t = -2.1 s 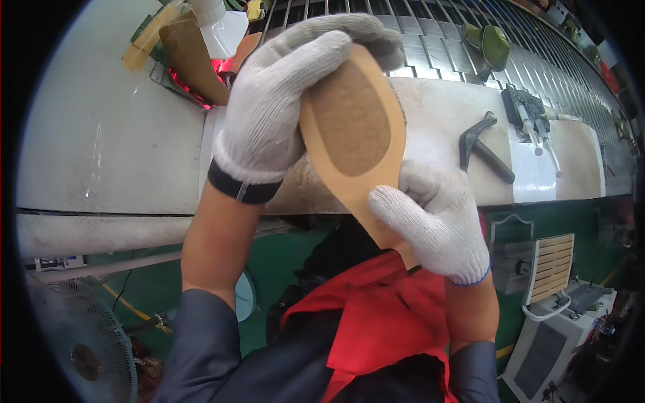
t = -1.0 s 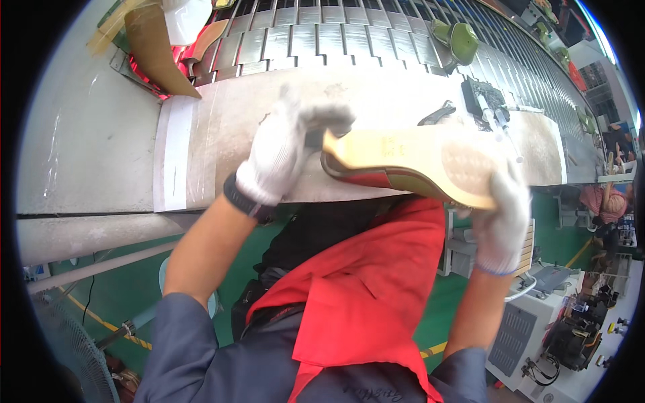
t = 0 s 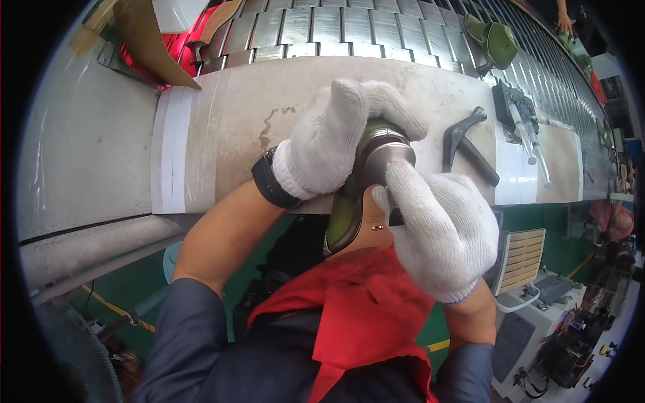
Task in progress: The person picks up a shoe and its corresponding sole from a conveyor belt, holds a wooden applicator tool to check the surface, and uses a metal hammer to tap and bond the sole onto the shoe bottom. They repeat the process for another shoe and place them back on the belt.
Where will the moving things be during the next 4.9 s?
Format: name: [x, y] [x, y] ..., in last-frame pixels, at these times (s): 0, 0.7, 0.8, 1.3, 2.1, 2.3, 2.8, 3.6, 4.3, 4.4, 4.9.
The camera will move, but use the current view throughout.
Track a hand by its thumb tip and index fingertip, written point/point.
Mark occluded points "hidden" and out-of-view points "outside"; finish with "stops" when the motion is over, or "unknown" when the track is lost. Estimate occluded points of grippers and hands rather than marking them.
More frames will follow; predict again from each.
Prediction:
green high-heeled shoe with tan sole: [363, 191] [363, 191] [360, 195] [366, 174] [392, 176] [392, 174] [392, 174] [348, 137] [331, 174] stops
left hand: [328, 76]/[412, 134] [347, 91]/[411, 137] [375, 82]/[410, 127] [397, 66]/[402, 80] [439, 94]/[444, 92] [433, 100]/[442, 93] [426, 107]/[442, 82] [318, 122]/[290, 69] [322, 202]/[310, 144] [322, 204]/[310, 146] [325, 208]/[308, 153]
right hand: [397, 208]/[389, 163] [397, 198]/[389, 152] [396, 171]/[391, 123] [431, 126]/[419, 121] [416, 160]/[420, 144] [413, 160]/[419, 140] [410, 153]/[424, 120] [380, 143]/[383, 105] [339, 192]/[342, 128] [338, 195]/[342, 131] [336, 193]/[337, 140]

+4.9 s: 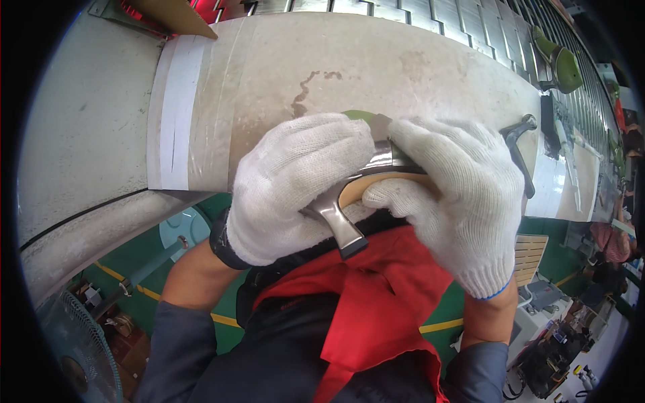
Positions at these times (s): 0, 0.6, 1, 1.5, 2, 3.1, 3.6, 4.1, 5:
green high-heeled shoe with tan sole: [381, 166] [378, 168] [389, 166] [411, 142] [422, 135] [452, 139] [455, 140] [462, 139] [455, 144]
metal cobbler's hammer: [515, 144] [515, 144] [515, 144] [515, 144] [508, 147] [552, 170] [547, 158] [552, 108] [499, 216]
left hand: [365, 203]/[364, 139] [367, 203]/[369, 157] [378, 203]/[378, 157] [402, 229]/[403, 141] [402, 169]/[416, 101] [429, 167]/[475, 98] [428, 163]/[473, 100] [428, 160]/[478, 98] [434, 162]/[483, 95]
right hand: [387, 190]/[400, 127] [376, 194]/[395, 132] [381, 203]/[401, 130] [424, 171]/[441, 109] [513, 155]/[521, 127] [502, 195]/[501, 152] [503, 179]/[500, 146] [528, 121]/[516, 93] [451, 202]/[483, 180]

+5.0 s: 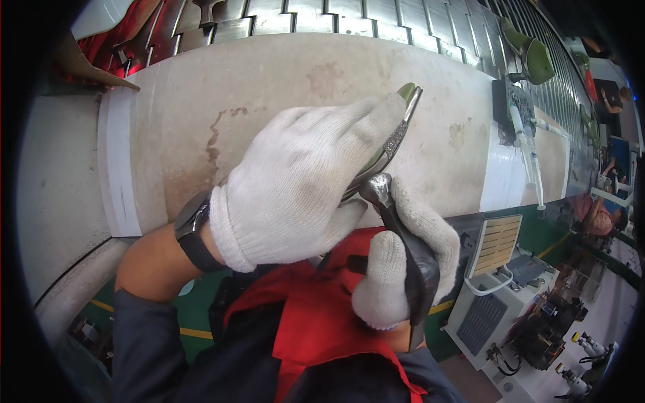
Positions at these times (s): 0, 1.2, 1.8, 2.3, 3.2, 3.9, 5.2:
green high-heeled shoe with tan sole: [371, 166] [344, 160] [338, 166] [344, 164] [470, 264] [299, 192] [301, 181]
metal cobbler's hammer: [411, 254] [349, 279] [358, 285] [404, 280] outside [390, 319] [377, 366]
left hand: [353, 186]/[400, 105] [327, 164]/[353, 116] [323, 154]/[341, 116] [341, 189]/[350, 115] [471, 274]/[579, 223] [321, 245]/[322, 242] [330, 239]/[340, 236]
right hand: [370, 231]/[405, 203] [328, 262]/[333, 237] [341, 254]/[359, 232] [377, 223]/[392, 199] [449, 394]/[511, 339] [371, 286]/[368, 258] [347, 333]/[343, 324]

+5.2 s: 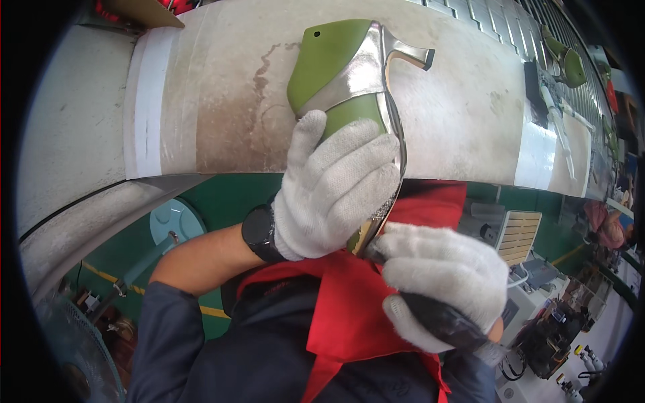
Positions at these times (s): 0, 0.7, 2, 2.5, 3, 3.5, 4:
green high-heeled shoe with tan sole: [351, 116] [349, 126] [347, 138] [347, 123] [348, 108] [347, 103] [300, 68]
metal cobbler's hammer: [438, 314] [478, 224] [473, 136] [480, 98] [517, 244] [497, 228] [455, 105]
left hand: [372, 185]/[391, 171] [373, 193]/[376, 192] [377, 206]/[387, 209] [375, 189]/[384, 189] [369, 179]/[384, 171] [371, 178]/[384, 158] [283, 153]/[239, 63]
right hand: [389, 289]/[391, 270] [443, 220]/[442, 179] [435, 113]/[423, 98] [432, 103]/[418, 89] [531, 268]/[518, 194] [473, 224]/[465, 172] [471, 139]/[482, 110]

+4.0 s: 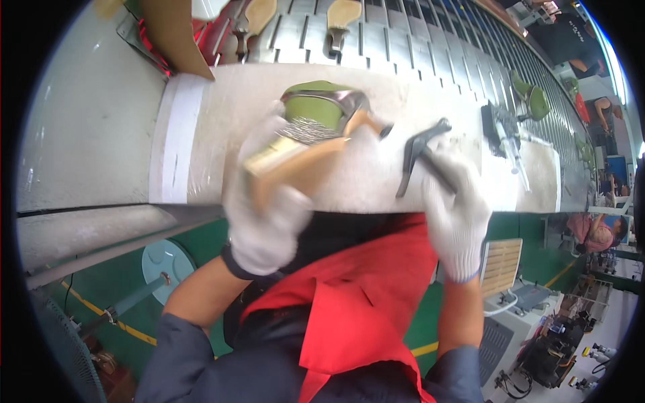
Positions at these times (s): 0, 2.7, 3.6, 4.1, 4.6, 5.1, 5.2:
green high-heeled shoe with tan sole: [310, 131] [472, 53] stops
metal cobbler's hammer: [421, 153] [455, 150] stops
green shoe upper on last with yellow underside: hidden outside [212, 123] [208, 84] [339, 152] [415, 166] [401, 174]
tan sole with heel: hidden [430, 61] [389, 98] [402, 218] [417, 258] [388, 258] [387, 247]
left hand: [301, 186]/[267, 122] [336, 16]/outside [151, 109]/[128, 70] [148, 26]/outside [346, 40]/[357, 16] [397, 286]/[446, 108] [416, 328]/[449, 115]
right hand: [433, 177]/[438, 153] [407, 69]/[406, 71] [386, 112]/[386, 141] [421, 272]/[420, 244] [416, 273]/[388, 250] [394, 275]/[349, 260] [391, 275]/[348, 259]

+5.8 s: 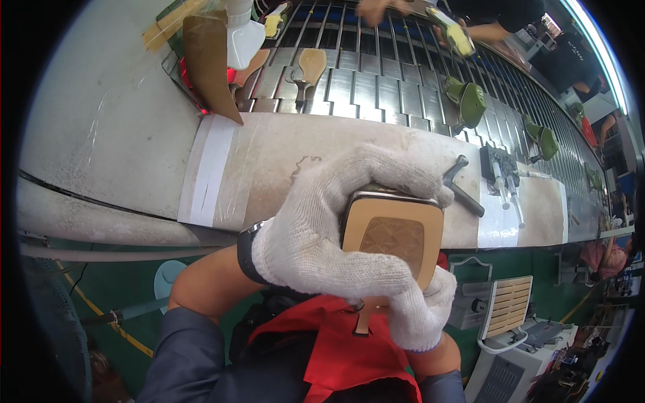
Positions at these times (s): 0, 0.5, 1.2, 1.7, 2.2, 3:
green shoe upper on last with yellow underside: [391, 201] [389, 213] [398, 205] [400, 208] [367, 242] [319, 228]
tan sole with heel: [388, 257] [408, 258] [443, 216] [448, 215] [379, 282] [305, 257]
left hand: [400, 287]/[422, 182] [413, 267]/[446, 184] [439, 116]/[457, 123] [441, 153]/[458, 117] [360, 246]/[360, 219] [301, 204]/[286, 176]
right hand: [388, 272]/[363, 271] [413, 273]/[380, 257] [458, 213]/[424, 197] [462, 209]/[427, 195] [371, 300]/[363, 298] [321, 284]/[331, 271]

